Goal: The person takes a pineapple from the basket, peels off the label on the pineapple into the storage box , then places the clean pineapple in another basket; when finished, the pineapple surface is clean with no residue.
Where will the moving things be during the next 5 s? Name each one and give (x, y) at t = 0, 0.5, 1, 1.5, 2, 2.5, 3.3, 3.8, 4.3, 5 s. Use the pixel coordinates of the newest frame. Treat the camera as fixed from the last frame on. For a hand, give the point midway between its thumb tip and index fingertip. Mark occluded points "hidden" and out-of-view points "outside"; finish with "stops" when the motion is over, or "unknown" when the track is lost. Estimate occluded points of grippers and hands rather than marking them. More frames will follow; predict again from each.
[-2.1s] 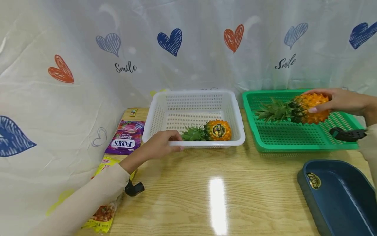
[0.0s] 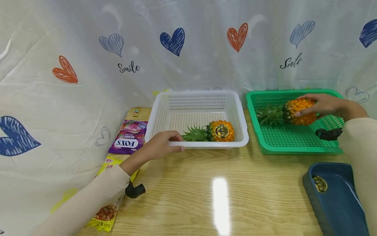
left hand: (183, 147) (183, 147) (183, 147) (183, 147) (183, 147) (183, 148) (182, 147) (182, 147) (172, 131) (155, 120)
right hand: (296, 106) (299, 109) (302, 108) (304, 106) (303, 99) (296, 94) (263, 104) (240, 110) (223, 113) (218, 112)

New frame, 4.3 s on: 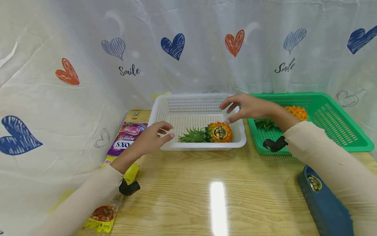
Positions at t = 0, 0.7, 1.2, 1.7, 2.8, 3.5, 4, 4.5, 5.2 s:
small orange pineapple: (212, 134) (212, 134) (212, 134) (212, 134) (211, 134) (210, 133) (210, 132) (210, 130) (212, 125)
left hand: (172, 132) (155, 121) (158, 131) (159, 134) stops
right hand: (221, 115) (217, 113) (216, 117) (212, 120) (210, 129) (208, 130) (208, 130) (208, 128) (210, 123)

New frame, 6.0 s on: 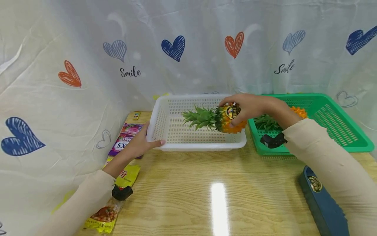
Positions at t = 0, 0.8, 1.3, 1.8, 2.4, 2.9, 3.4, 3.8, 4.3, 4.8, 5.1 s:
small orange pineapple: (221, 119) (230, 129) (230, 144) (229, 162) (224, 173) (221, 175) stops
left hand: (158, 130) (159, 132) (159, 132) (159, 133) (159, 133) (159, 133) (159, 133) (160, 134) (153, 125) (183, 145) (197, 154)
right hand: (222, 116) (231, 126) (232, 141) (231, 160) (225, 171) stops

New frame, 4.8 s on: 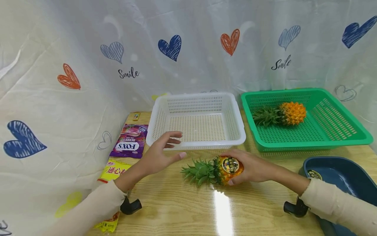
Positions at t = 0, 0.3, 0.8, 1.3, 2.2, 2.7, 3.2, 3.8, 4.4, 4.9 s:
left hand: (182, 143) (196, 152) (209, 163) (212, 172) (210, 170) stops
right hand: (223, 168) (222, 168) (223, 168) (223, 168) (231, 163) (232, 162) (231, 165) stops

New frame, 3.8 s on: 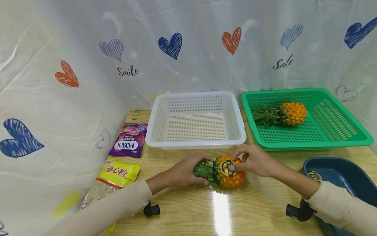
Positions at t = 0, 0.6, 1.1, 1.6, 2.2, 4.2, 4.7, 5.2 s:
round black and yellow label: (229, 168) (228, 167) (227, 163) (240, 162) (270, 167) hidden hidden (328, 200)
right hand: (230, 166) (232, 166) (231, 168) (245, 163) (275, 166) unknown

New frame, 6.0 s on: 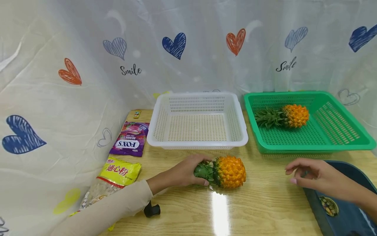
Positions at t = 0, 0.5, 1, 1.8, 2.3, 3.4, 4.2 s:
small orange pineapple: (221, 172) (221, 172) (221, 172) (220, 172) (220, 171) (220, 171) (242, 175)
left hand: (210, 172) (210, 172) (210, 172) (210, 172) (210, 172) (208, 171) (199, 155)
right hand: (287, 174) (261, 168) (238, 170) (217, 173) (217, 173) (219, 174) (242, 174)

